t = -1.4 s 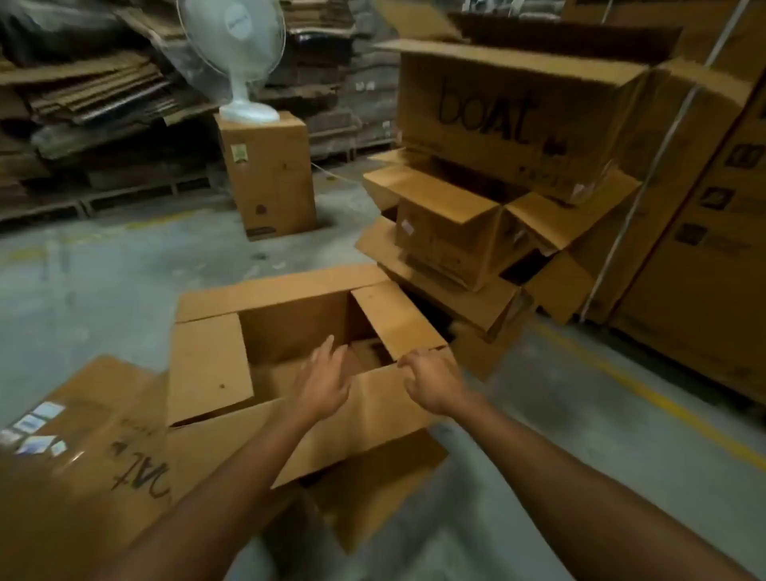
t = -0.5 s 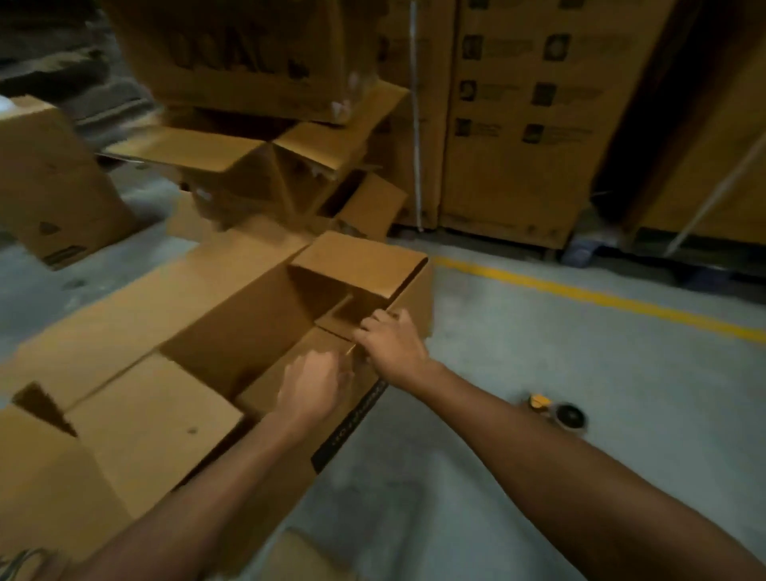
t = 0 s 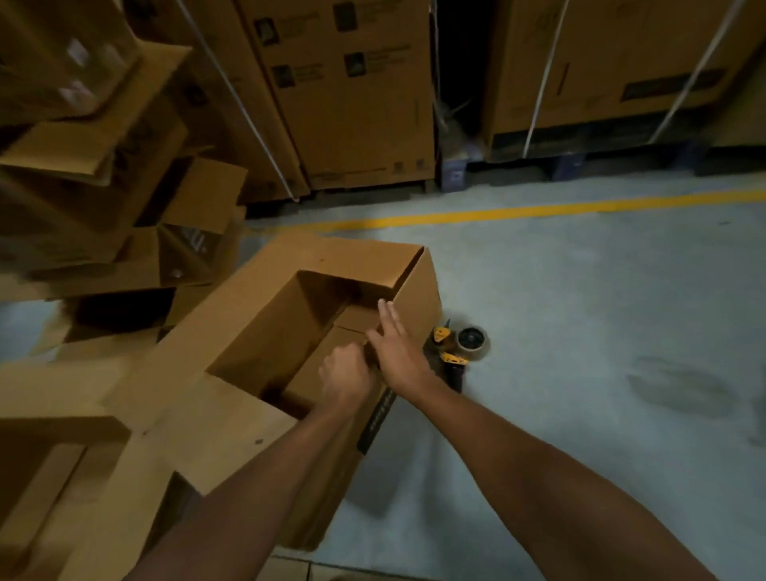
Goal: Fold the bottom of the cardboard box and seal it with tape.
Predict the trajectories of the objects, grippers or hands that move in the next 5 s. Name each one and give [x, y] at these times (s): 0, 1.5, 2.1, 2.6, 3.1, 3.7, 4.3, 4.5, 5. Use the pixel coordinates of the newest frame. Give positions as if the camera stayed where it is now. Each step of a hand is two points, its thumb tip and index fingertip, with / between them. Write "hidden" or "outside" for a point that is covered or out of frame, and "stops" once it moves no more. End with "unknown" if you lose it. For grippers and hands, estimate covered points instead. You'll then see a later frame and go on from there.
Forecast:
brown cardboard box: [287, 377] [363, 414] [363, 411] [365, 376] [368, 401] [376, 415] [393, 405] [397, 402] [404, 402]
left hand: [366, 362]/[368, 366] [354, 472]/[351, 447] [345, 400]/[339, 393] [345, 346]/[343, 319] [296, 373]/[296, 384] [324, 363]/[337, 361] [391, 406]/[384, 378] [416, 401]/[405, 376] [393, 402]/[387, 389]
right hand: [377, 350]/[366, 337] [405, 496]/[394, 474] [368, 421]/[372, 401] [351, 346]/[350, 316] [318, 381]/[325, 356] [338, 374]/[325, 385] [416, 403]/[417, 399] [446, 396]/[471, 393] [475, 400]/[497, 399]

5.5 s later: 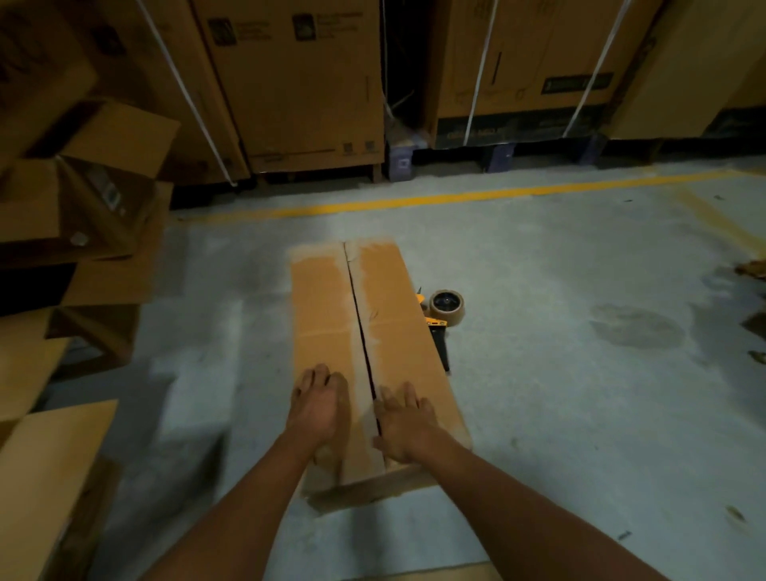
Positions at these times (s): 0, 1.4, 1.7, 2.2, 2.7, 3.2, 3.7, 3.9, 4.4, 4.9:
brown cardboard box: [369, 365] [338, 381] [332, 384] [330, 374] [362, 380] [435, 360] [429, 368] stops
yellow and black tape dispenser with brown tape roll: [439, 319] [435, 307] [435, 309] [423, 271] [320, 271] [355, 289] [346, 324] [323, 352] [288, 316] [293, 292]
left hand: [333, 401]/[336, 382] [404, 319]/[396, 303] [400, 316]/[391, 324] [387, 306]/[381, 291] [265, 308]/[239, 290] [306, 350]/[274, 344] [306, 368]/[318, 364] [294, 379]/[303, 376] [263, 341]/[280, 338] [268, 317]/[276, 317]
right hand: [375, 434]/[380, 401] [436, 329]/[437, 332] [427, 341]/[438, 341] [408, 307]/[412, 305] [319, 315]/[325, 313] [376, 343]/[379, 335] [396, 380]/[393, 354] [384, 398]/[384, 367] [349, 348]/[339, 332] [325, 323]/[322, 314]

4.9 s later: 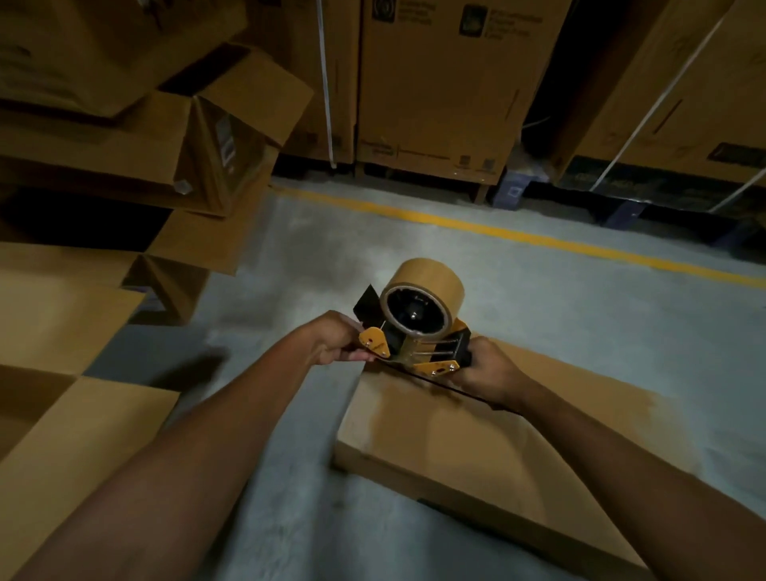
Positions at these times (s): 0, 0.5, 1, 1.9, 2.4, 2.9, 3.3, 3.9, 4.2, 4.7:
brown cardboard box: [509, 449] [509, 449] [509, 449] [520, 440] [513, 432] stops
yellow and black tape dispenser with brown tape roll: [415, 333] [431, 350] [423, 360] [489, 380] [474, 347] [468, 303] [450, 318] [415, 346] [419, 349] [414, 352]
left hand: [358, 338]/[368, 343] [365, 348]/[365, 352] [339, 366]/[332, 340] [376, 377]/[374, 346] [396, 349]/[394, 374] [406, 343]/[424, 355] [357, 338]/[363, 342] [354, 373]/[359, 378] [355, 375]/[352, 359] [385, 388]/[391, 370]
right hand: [430, 374]/[428, 361] [449, 386]/[449, 379] [444, 392]/[453, 388] [512, 416]/[517, 411] [482, 387]/[482, 381] [477, 347]/[486, 356] [471, 364]/[473, 370] [429, 383]/[429, 373] stops

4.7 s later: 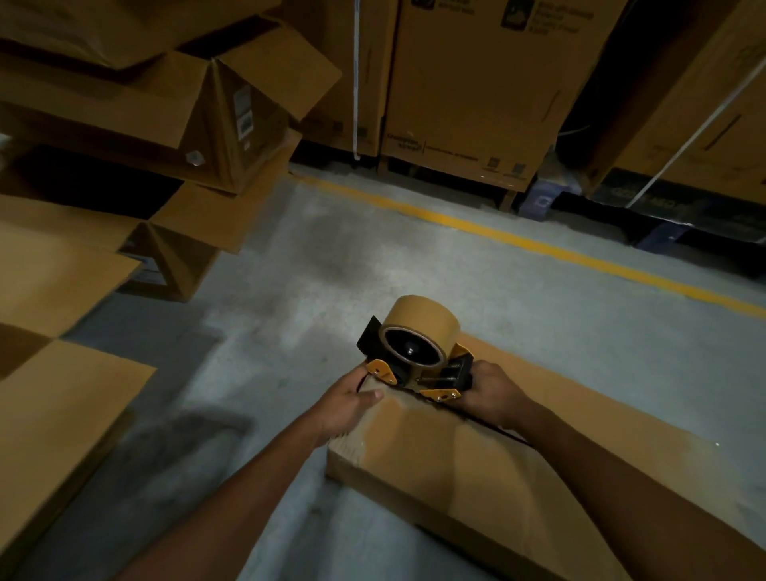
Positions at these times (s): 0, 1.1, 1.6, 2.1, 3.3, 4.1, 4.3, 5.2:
brown cardboard box: [521, 455] [485, 481] [491, 487] [492, 499] [476, 488] [478, 485] [476, 482] [488, 491]
yellow and black tape dispenser with brown tape roll: [415, 356] [414, 368] [443, 395] [494, 440] [560, 508] [614, 552] outside outside
left hand: [380, 391]/[388, 372] [351, 380]/[368, 350] [395, 409]/[397, 389] [420, 429]/[431, 385] [482, 496]/[487, 448] [564, 571]/[545, 524] [550, 561]/[543, 508] outside/[564, 546]
right hand: [432, 393]/[434, 383] [431, 412]/[435, 409] [463, 441]/[463, 436] [522, 493]/[527, 490] [606, 575]/[611, 572] outside outside outside

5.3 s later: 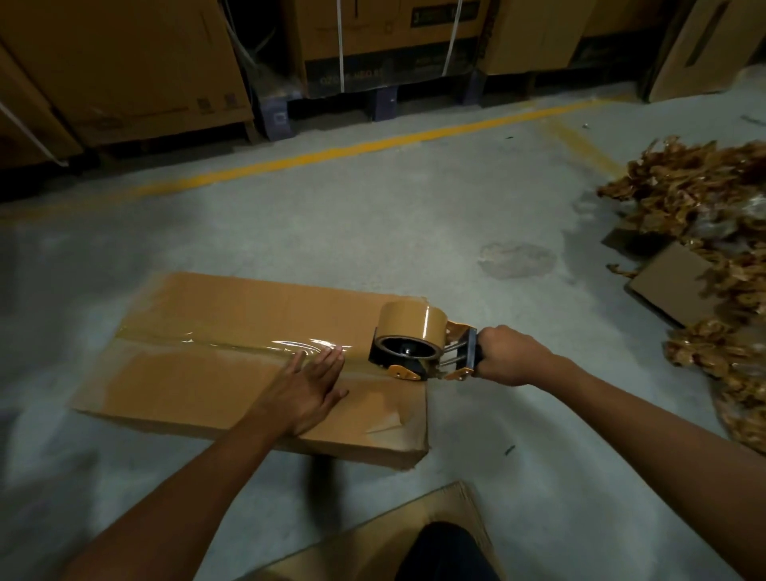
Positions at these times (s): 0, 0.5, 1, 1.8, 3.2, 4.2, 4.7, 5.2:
brown cardboard box: [261, 362] [262, 360] [267, 361] [281, 353] [251, 330] [268, 339] [271, 335] [259, 343]
yellow and black tape dispenser with brown tape roll: [420, 347] [456, 354] [460, 350] [478, 363] [463, 338] stops
left hand: [345, 385]/[339, 356] [403, 399]/[389, 349] [436, 413]/[413, 361] [436, 410]/[428, 352] [407, 340]/[403, 298] [140, 337]/[128, 312] [136, 337]/[126, 313] [259, 357]/[257, 325]
right hand: [468, 367]/[478, 361] [497, 380]/[509, 374] [501, 377]/[512, 372] [505, 401]/[516, 402] [412, 314]/[415, 298] [152, 356]/[158, 325] [139, 347]/[166, 315] [268, 353]/[288, 320]

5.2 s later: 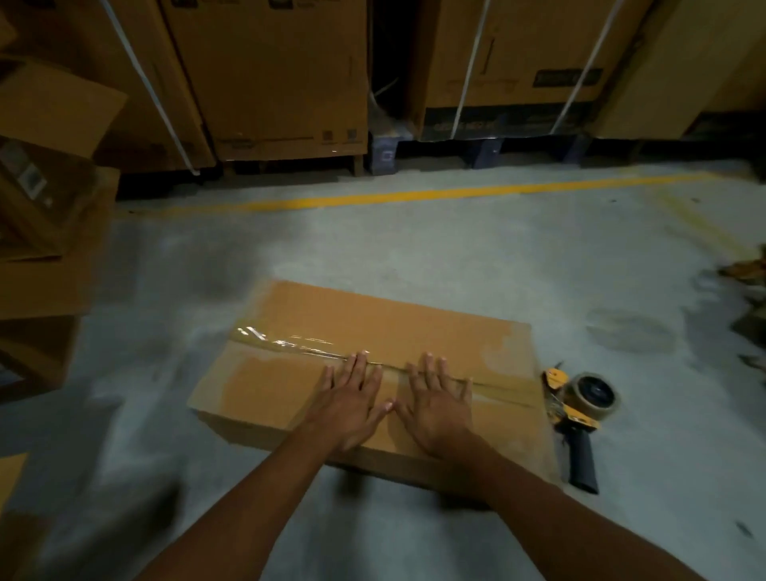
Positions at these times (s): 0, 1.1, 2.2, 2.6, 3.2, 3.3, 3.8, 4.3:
brown cardboard box: [383, 381] [432, 405] [527, 543] [456, 451] [477, 362] stops
yellow and black tape dispenser with brown tape roll: [579, 413] [604, 406] [416, 450] [368, 480] [447, 372] [455, 364] [450, 392] [426, 395]
left hand: [393, 400]/[379, 361] [593, 381]/[573, 366] [320, 521]/[339, 500] [281, 531]/[295, 526] [405, 442]/[414, 436] [416, 438]/[430, 438] [400, 490]/[423, 498] [327, 414]/[344, 436]
right hand: [393, 394]/[409, 361] [583, 437]/[586, 439] outside/[452, 564] outside/[386, 563] [475, 451]/[479, 424] [491, 443]/[493, 416] [509, 513]/[519, 474] [436, 502]/[433, 486]

